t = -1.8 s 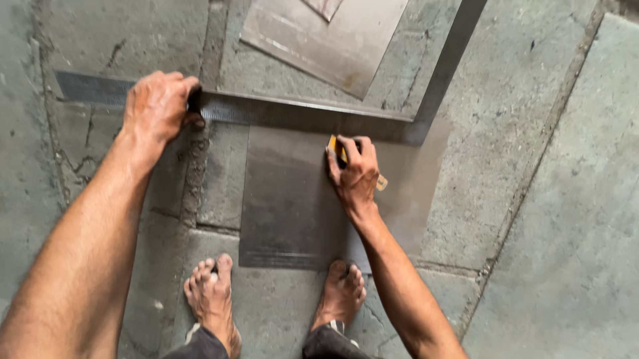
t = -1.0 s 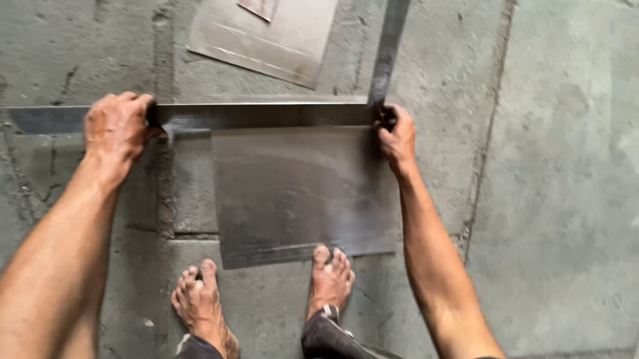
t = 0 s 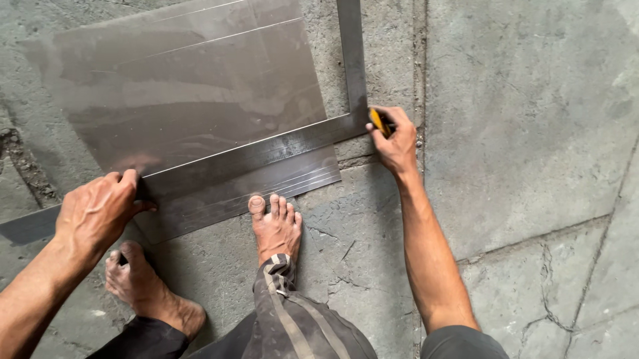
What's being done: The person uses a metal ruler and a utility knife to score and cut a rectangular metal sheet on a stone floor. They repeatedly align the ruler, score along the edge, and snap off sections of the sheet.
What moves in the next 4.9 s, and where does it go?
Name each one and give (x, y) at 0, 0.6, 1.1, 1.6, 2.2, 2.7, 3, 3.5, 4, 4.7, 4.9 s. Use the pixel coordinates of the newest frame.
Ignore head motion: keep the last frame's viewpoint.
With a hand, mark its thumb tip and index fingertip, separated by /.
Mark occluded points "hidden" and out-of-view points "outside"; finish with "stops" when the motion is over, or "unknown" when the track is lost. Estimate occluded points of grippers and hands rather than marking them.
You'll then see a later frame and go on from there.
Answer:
L-shaped steel square ruler: (230, 164) (233, 164) (237, 173) (234, 173) (239, 175) (243, 174) (241, 173) (228, 188) (172, 191) (208, 201) (198, 189)
yellow scoring knife: (378, 122) (337, 161) (340, 186) (337, 168) (323, 174) (324, 176) (323, 172) (376, 151) (330, 140) (288, 209) (277, 193)
left hand: (150, 205)/(120, 191) (154, 204)/(126, 186) (158, 207)/(133, 188) (155, 211)/(129, 191) (161, 210)/(139, 191) (166, 211)/(143, 192) (164, 210)/(141, 194) (133, 216)/(133, 195) (102, 230)/(80, 203) (125, 242)/(101, 224) (121, 232)/(96, 214)
right hand: (373, 124)/(374, 108) (329, 161)/(339, 149) (330, 185)/(334, 172) (329, 171)/(335, 158) (315, 174)/(323, 160) (319, 180)/(326, 166) (317, 174)/(326, 162) (358, 149)/(372, 133) (320, 148)/(323, 137) (294, 208)/(284, 185) (279, 198)/(280, 181)

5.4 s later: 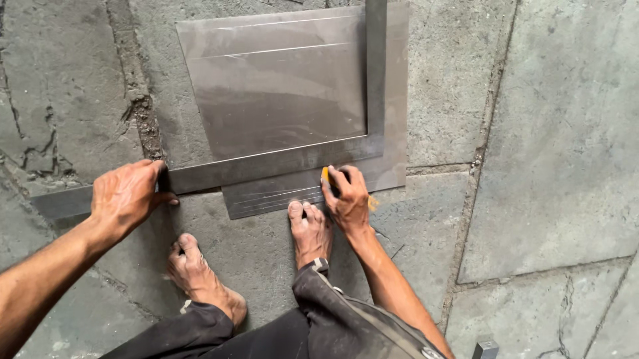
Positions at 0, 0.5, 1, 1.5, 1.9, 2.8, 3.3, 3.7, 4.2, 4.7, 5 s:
L-shaped steel square ruler: (248, 169) (244, 161) (245, 166) (245, 163) (247, 164) (253, 168) (254, 162) (249, 163) (260, 170) (450, 141) (389, 137)
yellow scoring knife: (329, 178) (327, 171) (323, 193) (309, 174) (310, 180) (303, 194) (306, 175) (306, 177) (305, 211) (375, 251) (408, 270)
left hand: (177, 199)/(154, 177) (173, 194)/(151, 174) (174, 196)/(152, 176) (171, 192)/(149, 173) (174, 193)/(153, 174) (180, 193)/(163, 174) (177, 190)/(157, 172) (179, 192)/(158, 173) (173, 191)/(169, 178) (442, 190)/(425, 162) (416, 166)/(383, 150)
right hand: (324, 179)/(330, 165) (323, 178)/(329, 164) (313, 197)/(320, 186) (307, 176)/(312, 161) (306, 191)/(314, 182) (299, 196)/(304, 183) (303, 184)/(309, 171) (303, 183)/(308, 169) (298, 212)/(303, 197) (381, 243)/(411, 222) (391, 266)/(410, 247)

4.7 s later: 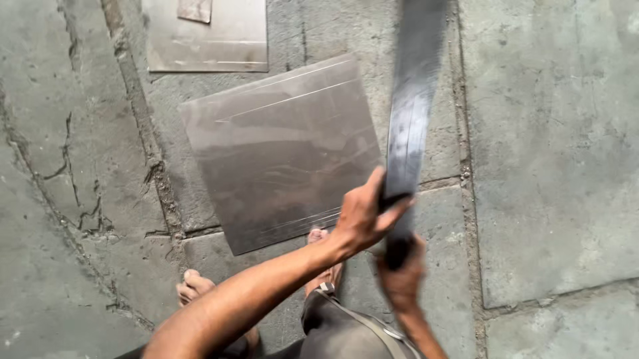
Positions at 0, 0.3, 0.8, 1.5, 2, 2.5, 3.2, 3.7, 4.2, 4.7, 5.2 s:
L-shaped steel square ruler: (407, 140) (368, 149) (378, 147) (380, 131) (376, 128) (379, 133) (381, 135) (369, 136) (367, 142) (371, 141) (378, 132)
yellow scoring knife: (379, 264) (426, 284) (420, 287) (415, 285) (413, 284) (412, 286) (409, 287) (444, 237) (372, 69) (403, 169) (428, 252)
left hand: (399, 187)/(379, 164) (396, 172)/(362, 163) (351, 104)/(371, 66) (338, 44)/(345, 37) (339, 41)/(343, 30) (344, 39)/(353, 36) (350, 47)/(373, 32) (345, 82)/(354, 16) (352, 95)/(339, 25) (360, 101)/(348, 31) (357, 99)/(374, 36)
right hand: (370, 252)/(398, 228) (406, 281)/(424, 259) (403, 274)/(427, 263) (409, 271)/(429, 266) (408, 272)/(426, 267) (407, 275)/(425, 270) (405, 276)/(423, 272) (448, 233)/(443, 227) (374, 85)/(376, 66) (391, 120)/(391, 105) (425, 256)/(432, 241)

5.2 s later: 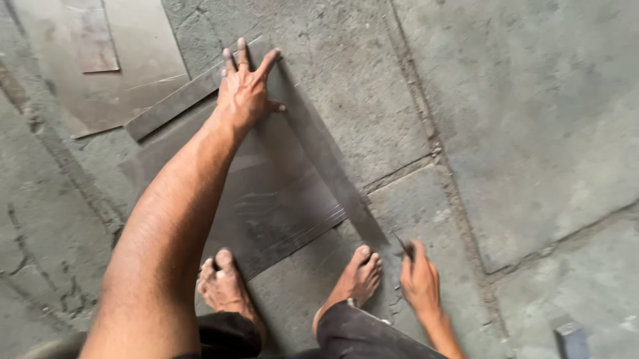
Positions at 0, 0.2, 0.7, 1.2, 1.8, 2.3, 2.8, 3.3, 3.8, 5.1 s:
L-shaped steel square ruler: (313, 138) (319, 142) (311, 149) (312, 149) (310, 148) (310, 145) (309, 157) (301, 178) (309, 172) (281, 170)
yellow scoring knife: (405, 248) (400, 283) (395, 281) (394, 281) (394, 282) (395, 281) (425, 262) (397, 257) (369, 251) (361, 285)
left hand: (280, 111)/(272, 45) (272, 115)/(280, 54) (267, 106)/(274, 58) (268, 100)/(273, 56) (263, 96)/(269, 54) (266, 98)/(274, 51) (268, 112)/(274, 65) (260, 127)/(247, 68) (247, 94)/(246, 51) (234, 131)/(240, 79)
right hand: (403, 254)/(406, 236) (394, 281)/(412, 265) (384, 279)/(401, 267) (382, 279)/(403, 268) (383, 277)/(404, 267) (382, 277)/(404, 266) (409, 256)/(425, 242) (320, 169)/(305, 141) (378, 261)/(365, 239) (352, 284)/(370, 272)

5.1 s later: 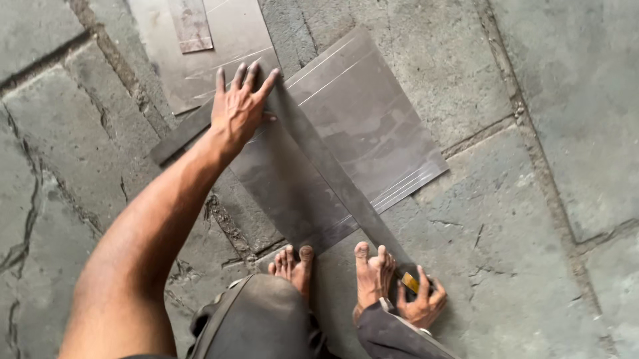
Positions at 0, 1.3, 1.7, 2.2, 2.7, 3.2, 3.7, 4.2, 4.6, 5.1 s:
L-shaped steel square ruler: (319, 160) (316, 149) (321, 152) (318, 152) (310, 152) (308, 166) (318, 163) (308, 160) stops
yellow scoring knife: (410, 283) (415, 281) (413, 283) (413, 284) (407, 217) (280, 107) (378, 229) (399, 285) stops
left hand: (274, 122)/(276, 70) (267, 101)/(261, 75) (266, 93)/(266, 77) (266, 103)/(259, 74) (268, 117)/(271, 73) (264, 120)/(256, 75) (271, 119)/(259, 69) (259, 128)/(270, 81) (258, 121)/(266, 80) (259, 117)/(265, 82)
right hand: (400, 281)/(421, 270) (397, 274)/(421, 266) (399, 274)/(423, 265) (398, 275)/(422, 266) (400, 230)/(404, 213) (306, 129)/(294, 115) (393, 248)/(380, 224) (392, 286)/(409, 271) stops

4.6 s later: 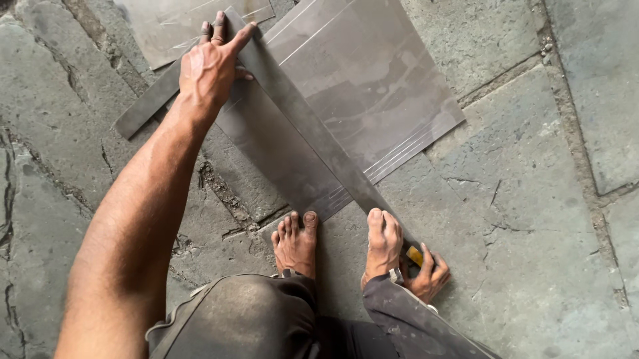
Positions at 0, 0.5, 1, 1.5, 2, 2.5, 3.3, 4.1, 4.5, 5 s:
L-shaped steel square ruler: (308, 125) (304, 124) (304, 121) (302, 125) (297, 130) (294, 144) (301, 135) (300, 135) (287, 120) (294, 121)
yellow scoring knife: (414, 256) (415, 256) (409, 254) (410, 258) (352, 167) (252, 61) (405, 269) (405, 273) (393, 261) (397, 265)
left hand: (247, 78)/(252, 24) (247, 72)/(250, 25) (241, 63)/(242, 13) (234, 57)/(240, 22) (245, 81)/(244, 28) (235, 90)/(224, 30) (239, 91)/(245, 36) (247, 84)/(251, 33) (228, 69)/(227, 20) (237, 70)/(237, 19)
right hand: (401, 255)/(422, 245) (403, 252)/(424, 243) (397, 252)/(417, 242) (397, 253)/(419, 244) (373, 192)/(365, 167) (277, 77)/(259, 61) (403, 273)/(415, 254) (399, 271)/(414, 253) (403, 273)/(416, 255) (403, 271)/(412, 252)

